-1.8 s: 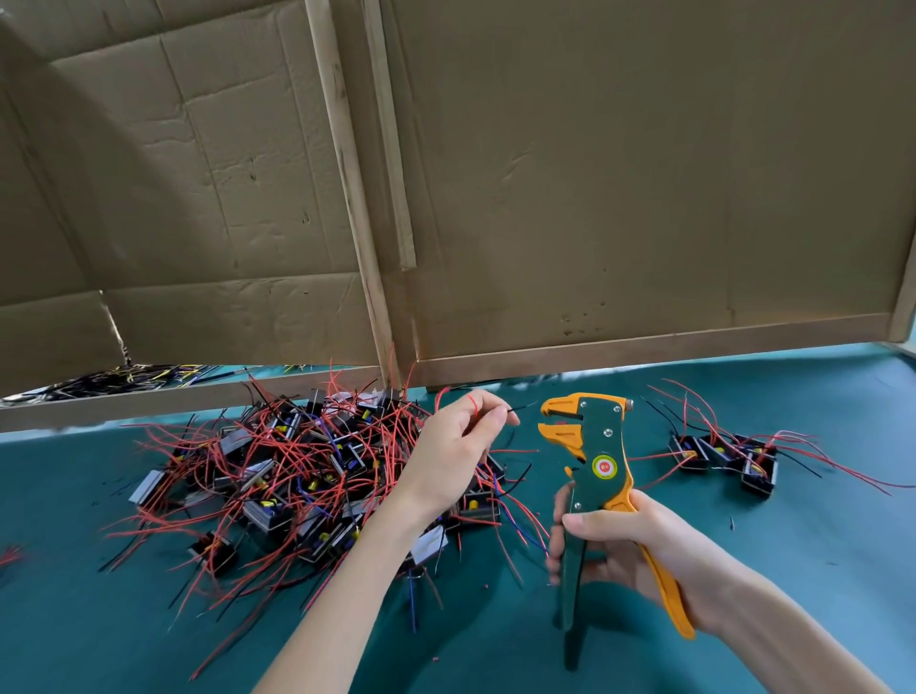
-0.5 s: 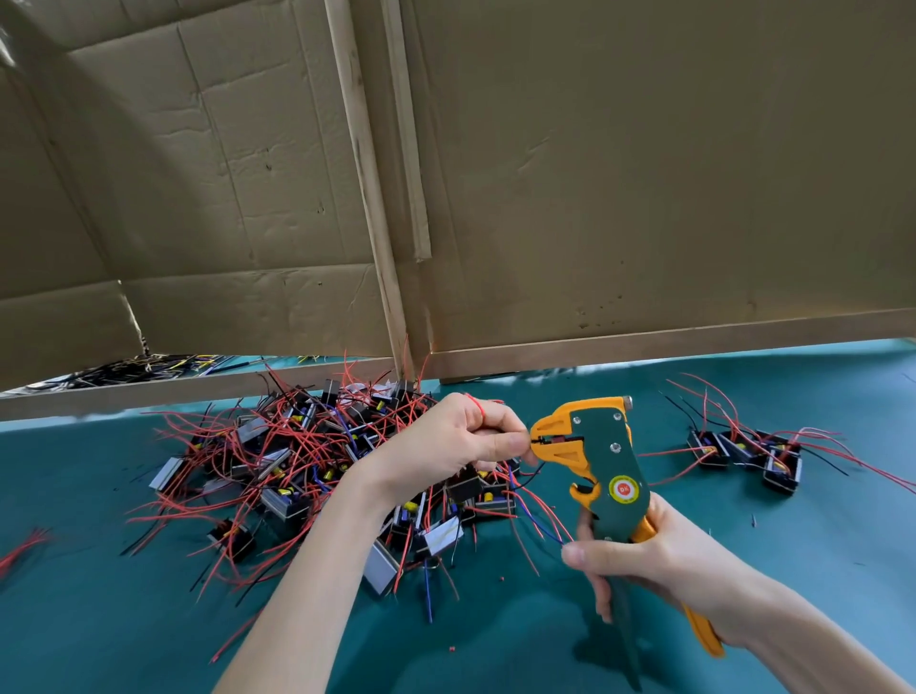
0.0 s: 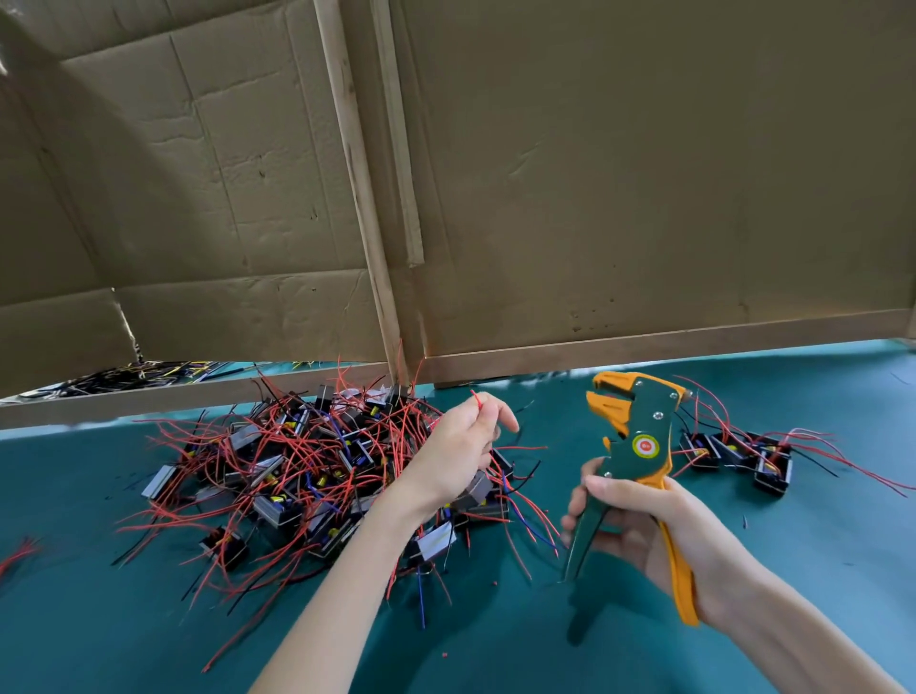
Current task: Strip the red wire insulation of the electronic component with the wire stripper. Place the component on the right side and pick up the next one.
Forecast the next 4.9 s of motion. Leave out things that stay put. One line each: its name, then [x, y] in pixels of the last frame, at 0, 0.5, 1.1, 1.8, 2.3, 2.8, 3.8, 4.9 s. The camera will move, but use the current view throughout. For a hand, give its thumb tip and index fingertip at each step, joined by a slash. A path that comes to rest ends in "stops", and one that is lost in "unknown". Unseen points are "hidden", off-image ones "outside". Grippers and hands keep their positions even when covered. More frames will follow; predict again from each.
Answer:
green and orange wire stripper: [643, 451] [628, 457] [619, 468] [622, 476] [641, 469] [662, 461] [649, 463] [648, 464]
black component with red wires: [475, 491] [487, 497] [496, 488] [487, 495] [624, 461] [759, 427] stops
black component with red wires: hidden hidden hidden hidden hidden hidden [451, 392] [486, 473]
left hand: [490, 397]/[512, 431] [511, 415]/[529, 442] [540, 400]/[543, 418] [536, 420]/[548, 438] [630, 321]/[642, 328] [630, 400]/[661, 386] [412, 337]/[425, 351] [522, 490]/[514, 474]
right hand: [574, 512]/[576, 494] [575, 507]/[566, 504] [557, 529]/[556, 522] [549, 525]/[580, 546] [584, 493]/[578, 492] [609, 475]/[597, 475] [598, 482]/[587, 483] [596, 486]/[587, 488]

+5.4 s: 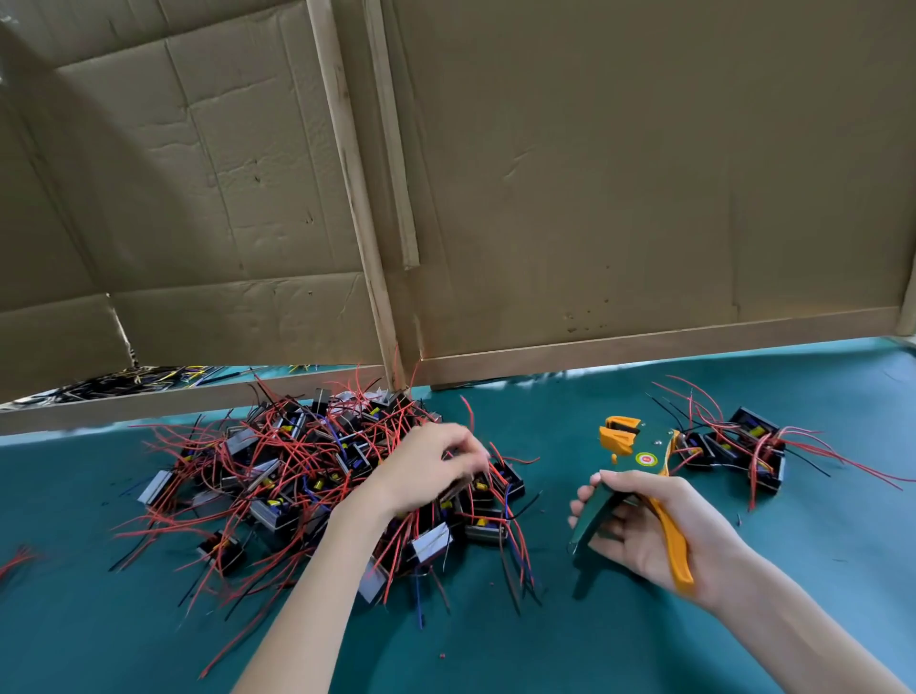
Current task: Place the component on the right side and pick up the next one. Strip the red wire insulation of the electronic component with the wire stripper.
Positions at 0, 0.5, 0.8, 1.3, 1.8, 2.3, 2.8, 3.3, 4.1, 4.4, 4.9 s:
green and orange wire stripper: [644, 462] [623, 458] [616, 468] [613, 480] [622, 464] [623, 461] [614, 471] [606, 486] [605, 474] [616, 470] [633, 464]
black component with red wires: [458, 488] [469, 462] [485, 475] [470, 485] [487, 492] [469, 473] hidden hidden [590, 378] [649, 401] [734, 435]
left hand: [485, 461]/[485, 469] [508, 392]/[524, 398] [531, 410]/[535, 419] [526, 426]/[528, 440] [485, 391]/[486, 418] [521, 409]/[530, 398] [529, 415]/[540, 408] [529, 433]/[533, 426] [594, 274]/[598, 277] unknown
right hand: [595, 485]/[586, 487] [578, 517]/[566, 511] [570, 535]/[558, 525] [562, 543]/[564, 541] [553, 521]/[561, 519] [565, 517]/[560, 510] [558, 534]/[555, 523] [556, 558]/[564, 543] [581, 512]/[570, 509] unknown

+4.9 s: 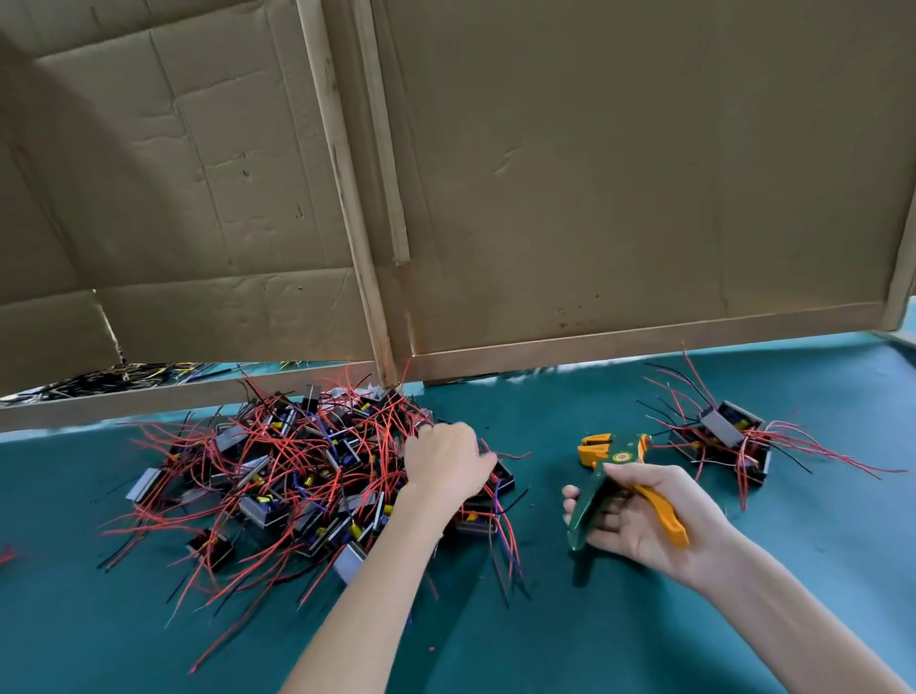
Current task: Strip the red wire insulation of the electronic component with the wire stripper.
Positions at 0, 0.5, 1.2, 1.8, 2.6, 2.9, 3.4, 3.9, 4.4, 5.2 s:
green and orange wire stripper: [621, 458] [620, 458] [620, 457] [619, 456] [616, 454] [606, 447] [623, 437] [629, 435] [628, 435] [607, 453]
black component with red wires: hidden hidden [469, 444] [438, 491] [454, 489] [447, 432] [504, 462] [487, 493] [473, 452] [470, 435]
left hand: [490, 447]/[467, 457] [519, 473]/[520, 464] [422, 354]/[430, 372] [440, 348]/[458, 437] [491, 409]/[488, 413] [433, 357]/[441, 355] [477, 434]/[493, 373] [448, 479]/[505, 486] [485, 434]/[491, 426] [518, 392]/[520, 399]
right hand: [596, 475]/[583, 480] [600, 479]/[586, 485] [599, 484]/[588, 486] [601, 482]/[590, 483] [597, 479]/[585, 482] [589, 484]/[575, 484] [602, 475]/[589, 478] [607, 472]/[603, 479] [605, 471]/[607, 484] [562, 532]/[547, 501]

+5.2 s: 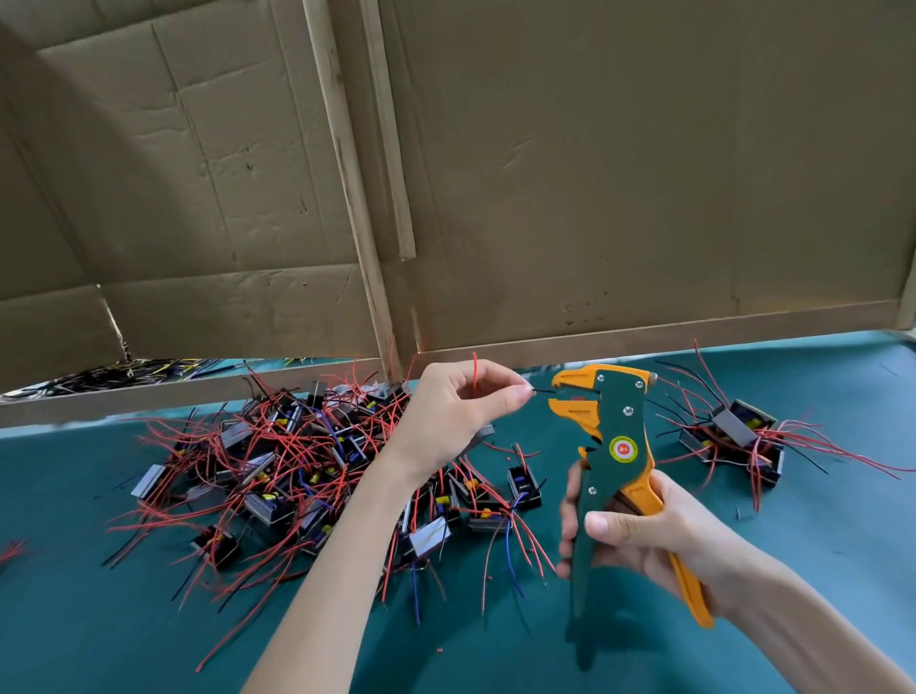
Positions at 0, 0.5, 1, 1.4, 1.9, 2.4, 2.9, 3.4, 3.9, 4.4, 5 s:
green and orange wire stripper: [621, 452] [624, 458] [623, 466] [600, 450] [600, 450] [647, 414] [623, 431] [615, 439] [606, 455] [601, 466] [595, 472]
black component with red wires: [479, 432] [481, 437] [467, 445] [484, 456] [501, 467] [499, 464] [496, 462] [494, 459] [476, 463] [466, 472] [461, 478]
left hand: [529, 389]/[531, 396] [533, 398]/[537, 405] [526, 399]/[532, 410] [523, 419]/[518, 420] [516, 416]/[536, 429] [530, 413]/[532, 445] [525, 426]/[536, 425] [519, 406]/[520, 397] [526, 418]/[529, 414] [521, 433]/[526, 431] [505, 437]/[510, 437]
right hand: [575, 532]/[559, 500] [579, 535]/[567, 503] [570, 539]/[580, 527] [587, 456]/[559, 482] [596, 454]/[568, 483] [641, 417]/[603, 435] [615, 431]/[586, 450] [580, 503]/[564, 476] [572, 533]/[560, 496] [567, 546]/[562, 509] [530, 534]/[571, 539]

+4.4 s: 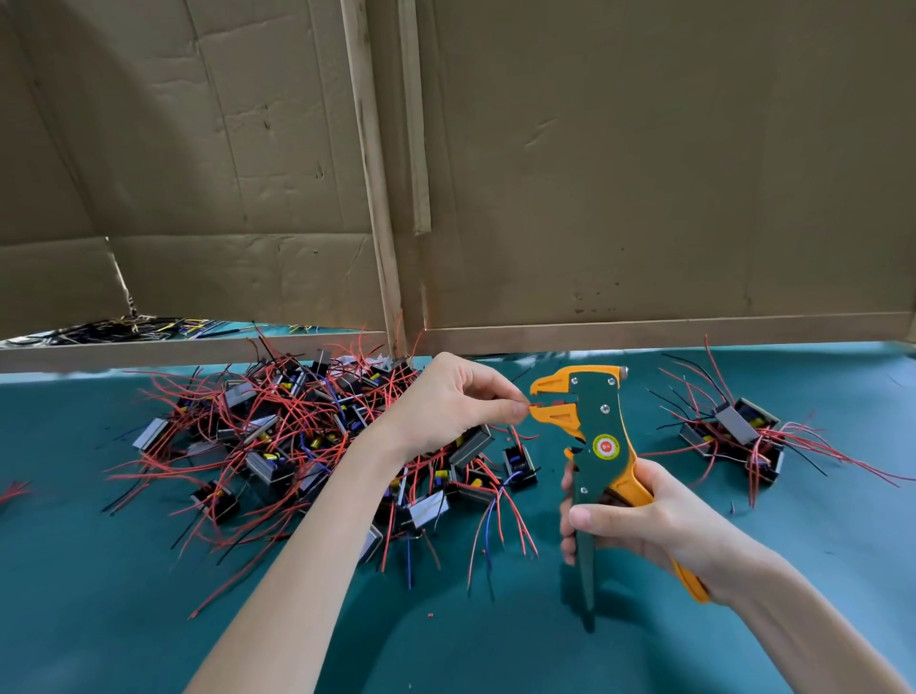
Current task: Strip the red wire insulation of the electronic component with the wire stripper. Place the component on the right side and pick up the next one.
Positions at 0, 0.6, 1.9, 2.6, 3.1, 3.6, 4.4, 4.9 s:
green and orange wire stripper: [604, 449] [598, 454] [661, 436] [649, 429] [629, 433] [615, 435] [604, 448] [604, 451]
black component with red wires: [469, 445] [464, 450] [746, 410] stops
black component with blue and red wires: [520, 465] [520, 465] [520, 471] [526, 380] [486, 392] [488, 406] [481, 416] [481, 416]
left hand: [526, 412]/[530, 410] [510, 415]/[514, 415] [525, 434]/[497, 460] [512, 354]/[512, 362] [481, 367]/[483, 374] [509, 379]/[512, 374] [524, 390]/[523, 396] [526, 390]/[528, 402]
right hand: [565, 523]/[560, 489] [528, 510]/[567, 518] [610, 448]/[599, 445] [598, 453]/[586, 455] [582, 465]/[570, 462] [567, 487]/[553, 471] [560, 516]/[546, 492] [560, 517]/[549, 498]

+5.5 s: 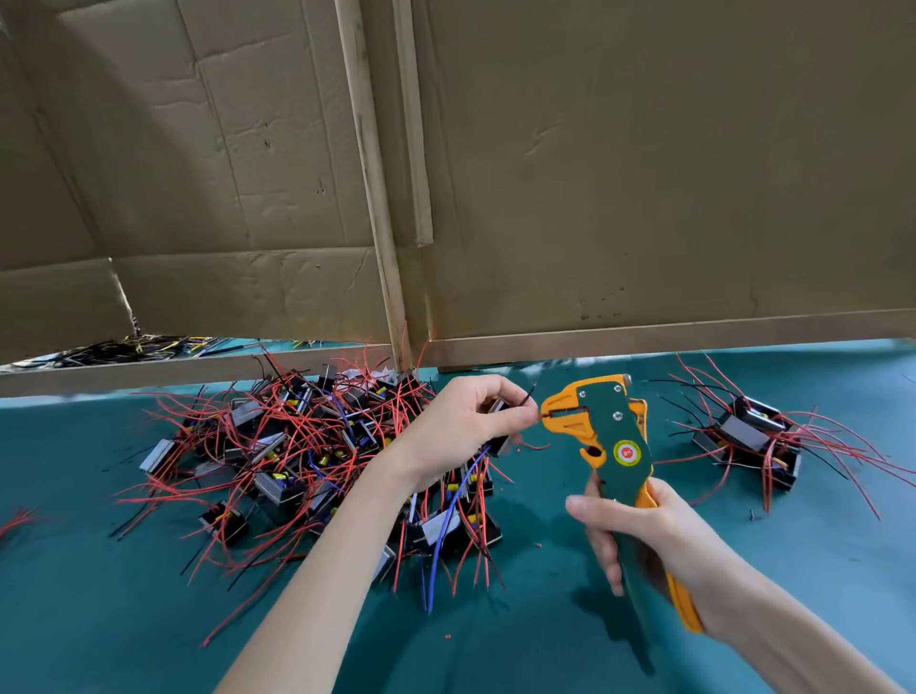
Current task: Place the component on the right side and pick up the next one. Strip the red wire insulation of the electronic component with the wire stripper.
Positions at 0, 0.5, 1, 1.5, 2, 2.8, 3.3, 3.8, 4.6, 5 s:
green and orange wire stripper: [625, 456] [634, 446] [627, 454] [619, 462] [617, 470] [616, 464] [665, 494] [668, 447] stops
black component with blue and red wires: [495, 435] [492, 411] [496, 391] [501, 397] [505, 405] [490, 408] [679, 382] [748, 451] stops
black component with red wires: hidden hidden hidden hidden hidden hidden [466, 415] [466, 415] [472, 409] [524, 346]
left hand: [538, 410]/[536, 418] [502, 376]/[527, 399] [525, 380]/[524, 389] [523, 393]/[528, 400] [533, 405]/[533, 414] [512, 412]/[525, 409] [656, 364]/[669, 332] [639, 390]/[667, 369] [475, 416]/[470, 400] [542, 354]/[529, 339]
right hand: [553, 529]/[583, 521] [584, 502]/[572, 484] [580, 520]/[560, 491] [575, 538]/[557, 509] [577, 545]/[560, 517] [560, 518]/[554, 509] [593, 485]/[586, 482] [620, 467]/[608, 465] stops

